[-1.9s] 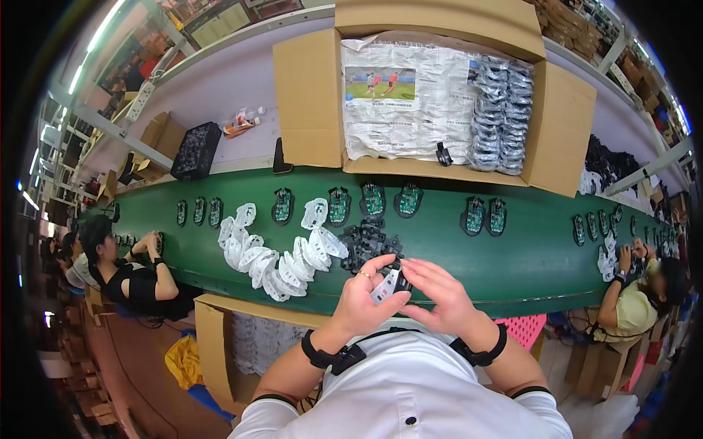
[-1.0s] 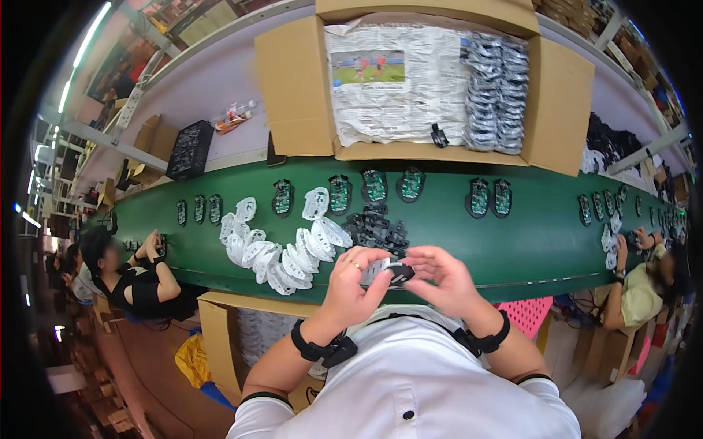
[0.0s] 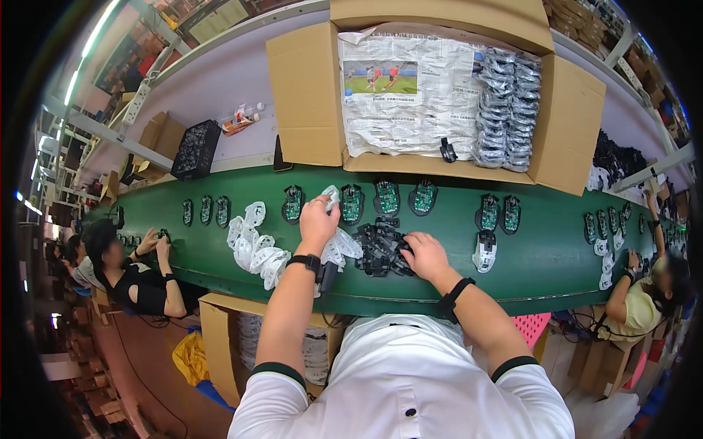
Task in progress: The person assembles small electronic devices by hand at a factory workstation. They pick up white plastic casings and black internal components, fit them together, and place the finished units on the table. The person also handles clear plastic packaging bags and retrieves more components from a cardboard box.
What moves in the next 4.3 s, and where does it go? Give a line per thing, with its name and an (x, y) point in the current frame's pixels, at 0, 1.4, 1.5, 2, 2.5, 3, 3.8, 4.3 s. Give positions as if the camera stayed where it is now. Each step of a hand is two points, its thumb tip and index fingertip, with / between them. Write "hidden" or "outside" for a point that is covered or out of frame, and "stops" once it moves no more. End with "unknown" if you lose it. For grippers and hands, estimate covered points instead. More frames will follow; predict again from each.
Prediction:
white mouse casing: (328, 199) (395, 304) (394, 304) (389, 293) (466, 253) (484, 254) stops
white mouse casing: hidden hidden hidden hidden hidden (288, 220) (344, 224) (358, 237)
black mouse button piece: (404, 248) (409, 300) (408, 300) (397, 292) (471, 240) (488, 239) stops
pile of white mouse casings: (266, 252) (266, 252) (266, 252) (266, 252) (282, 267) (253, 248) (261, 258) (261, 258)
left hand: (335, 208)/(328, 197) (415, 314)/(400, 263) (415, 311)/(399, 269) (401, 275)/(397, 278) (367, 271)/(366, 252) (299, 235)/(295, 224) (351, 219)/(341, 217) (359, 234)/(354, 222)
right hand: (403, 254)/(405, 239) (399, 319)/(393, 285) (399, 318)/(396, 291) (416, 286)/(412, 279) (484, 230)/(485, 230) (414, 284)/(401, 265) (441, 278)/(429, 250) (437, 271)/(443, 249)

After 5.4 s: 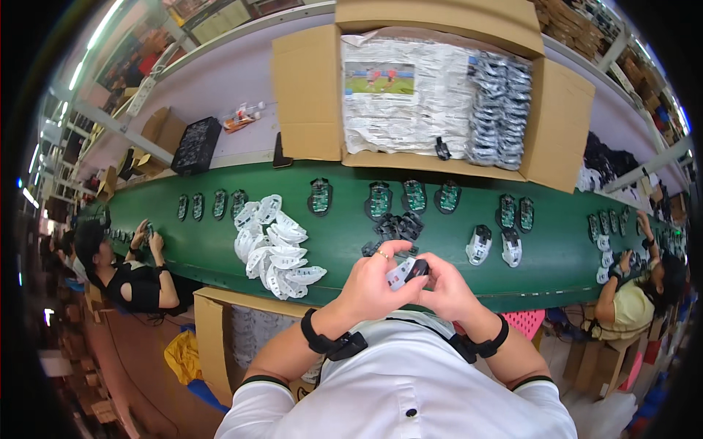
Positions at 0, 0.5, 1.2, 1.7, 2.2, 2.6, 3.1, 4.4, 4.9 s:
white mouse casing: (402, 273) (408, 269) (465, 247) stops
white mouse casing: hidden hidden (287, 246) (334, 246) (382, 212) (422, 228) (464, 253) (471, 253) (485, 249)
black mouse button piece: (418, 269) (405, 258) (479, 228) stops
black mouse button piece: hidden hidden (398, 220) (433, 259) (437, 222) (451, 230) (499, 252) (469, 237) (485, 234)
left hand: (420, 281)/(410, 249) (406, 244)/(405, 247) (299, 255)/(294, 245) (347, 255)/(336, 247) (358, 232)/(341, 193) (380, 246)/(364, 207) (386, 265)/(392, 230) (325, 220)/(317, 196) (349, 245)/(336, 216)
right hand: (406, 294)/(408, 268) (413, 262)/(410, 257) (409, 238)/(405, 217) (433, 279)/(443, 253) (405, 249)/(403, 226) (392, 258)/(401, 230) (401, 273)/(391, 253) (472, 234)/(473, 231) (430, 270)/(427, 255)

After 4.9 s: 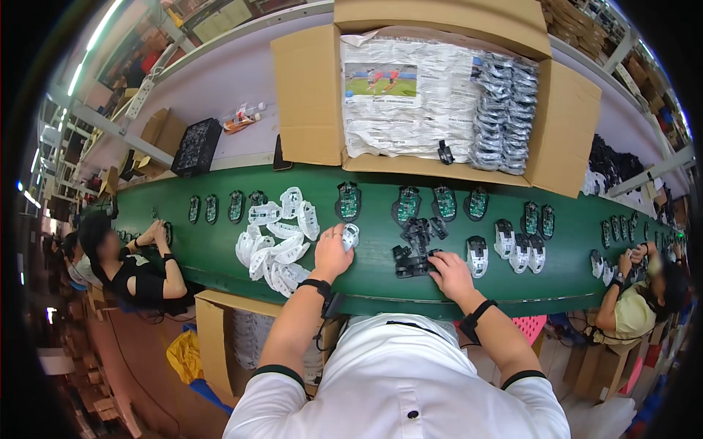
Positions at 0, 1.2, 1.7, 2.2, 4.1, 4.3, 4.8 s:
white mouse casing: (349, 236) (385, 259) (386, 275) (392, 274) (492, 258) stops
white mouse casing: hidden hidden hidden hidden (298, 210) (287, 224) (318, 259)
black mouse button piece: (434, 263) (445, 254) (438, 257) (412, 275) hidden hidden (500, 246)
pile of white mouse casings: (275, 241) (275, 241) (275, 241) (275, 241) (235, 247) (222, 245) (221, 240)
left hand: (352, 249)/(338, 220) (390, 277)/(386, 243) (395, 286)/(391, 257) (401, 284)/(393, 261) (281, 275)/(281, 246) (261, 262)/(257, 236) (267, 228)/(256, 215)
right hand: (433, 274)/(430, 259) (454, 253)/(455, 244) (435, 261)/(453, 247) (416, 302)/(419, 266) (324, 242)/(318, 217) (323, 259)/(314, 240) (306, 277)/(297, 267)

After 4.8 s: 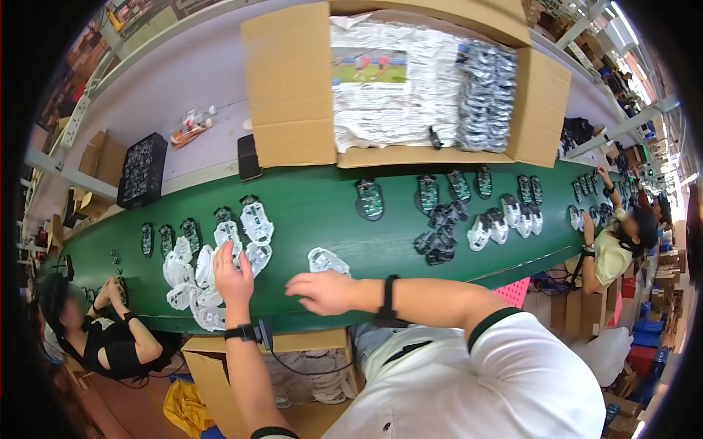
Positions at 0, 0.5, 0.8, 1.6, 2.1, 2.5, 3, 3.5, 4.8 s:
white mouse casing: (256, 223) (272, 211) (351, 258) (327, 253) (420, 277) (447, 293) (474, 282) (501, 281) (539, 233)
white mouse casing: (328, 263) (328, 263) (328, 263) (328, 263) (328, 263) (328, 263) (328, 263) (328, 263) (305, 279)
black mouse button piece: hidden hidden hidden (420, 253) (445, 254) (456, 246) (476, 242) (497, 271) (521, 217)
black mouse button piece: hidden hidden hidden (462, 266) (480, 269) stops
pile of white mouse casings: (198, 281) (258, 296) stops
pile of black button pieces: (439, 233) (449, 238) (415, 237) (511, 250) stops
left hand: (243, 253)/(227, 240) (286, 228)/(264, 220) (353, 276)/(336, 258) (330, 255)/(310, 252) (399, 270)/(393, 267) (421, 284)/(415, 275) (446, 284)/(434, 267) (475, 284)/(462, 267) (309, 299)/(306, 267)
right hand: (309, 299)/(295, 290) (427, 275)/(424, 233) (373, 275)/(368, 245) (417, 243)/(422, 248) (438, 264)/(435, 241) (450, 269)/(441, 248) (471, 258)/(465, 233) (470, 291)/(458, 263) (457, 255)/(448, 244)

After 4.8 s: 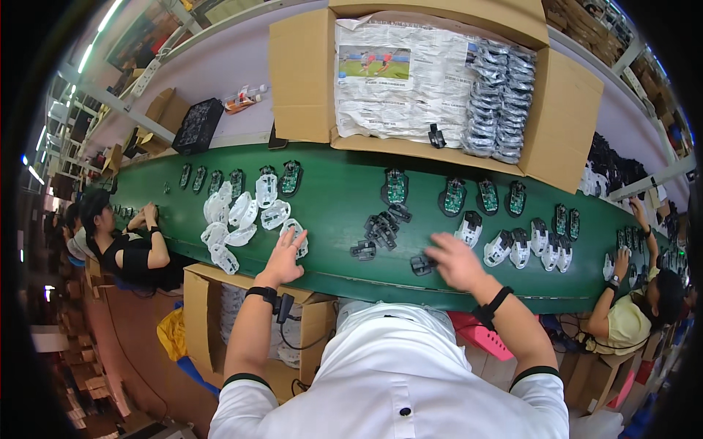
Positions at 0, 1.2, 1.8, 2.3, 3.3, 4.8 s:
white mouse casing: (293, 237) (398, 248) (394, 252) (431, 234) (514, 237) (514, 237)
white mouse casing: (276, 214) (276, 214) (276, 214) (276, 214) (320, 238) (406, 255)
black mouse button piece: (423, 263) (411, 246) (407, 245) (440, 220) hidden (519, 223)
black mouse button piece: hidden hidden hidden hidden (425, 214) (417, 258)
left hand: (297, 260)/(303, 231) (403, 257)/(399, 227) (399, 241)/(400, 233) (369, 214)/(357, 204) (328, 242)/(313, 231) (406, 260)/(403, 242)
right hand: (445, 261)/(435, 246) (405, 266)/(417, 228) (403, 262)/(409, 236) (450, 219)/(450, 219) (430, 220)/(433, 209) (402, 274)/(408, 255)

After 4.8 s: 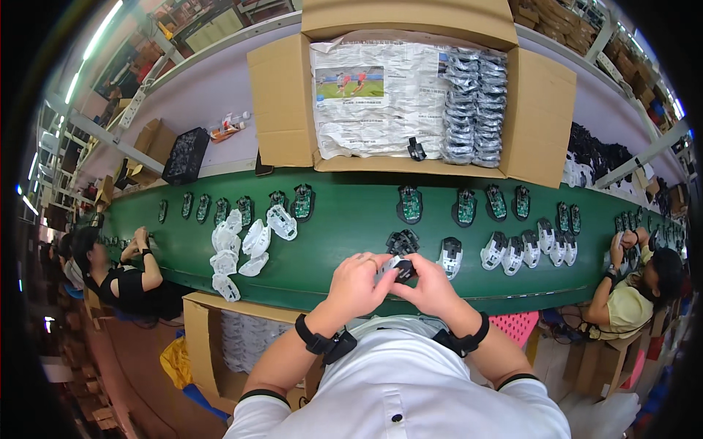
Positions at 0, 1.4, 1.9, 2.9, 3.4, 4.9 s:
white mouse casing: (390, 269) (478, 247) stops
white mouse casing: (281, 223) (326, 248) (374, 257) (380, 266) (384, 273) (474, 258)
white mouse casing: (254, 264) (254, 264) (254, 264) (254, 264) (254, 264) (280, 273)
black mouse button piece: (404, 270) (479, 233) stops
black mouse button piece: hidden (410, 256) (389, 254) (394, 265) (402, 274) (470, 243)
left hand: (393, 273)/(389, 256) (327, 256)/(324, 238) (370, 257)/(378, 236) (383, 265)/(387, 254) (390, 273)/(389, 260) (292, 276)/(276, 263)
right hand: (391, 287)/(396, 268) (413, 263)/(418, 253) (386, 271)/(393, 239) (390, 284)/(398, 247) (389, 288)/(393, 263) (433, 263)/(432, 248)

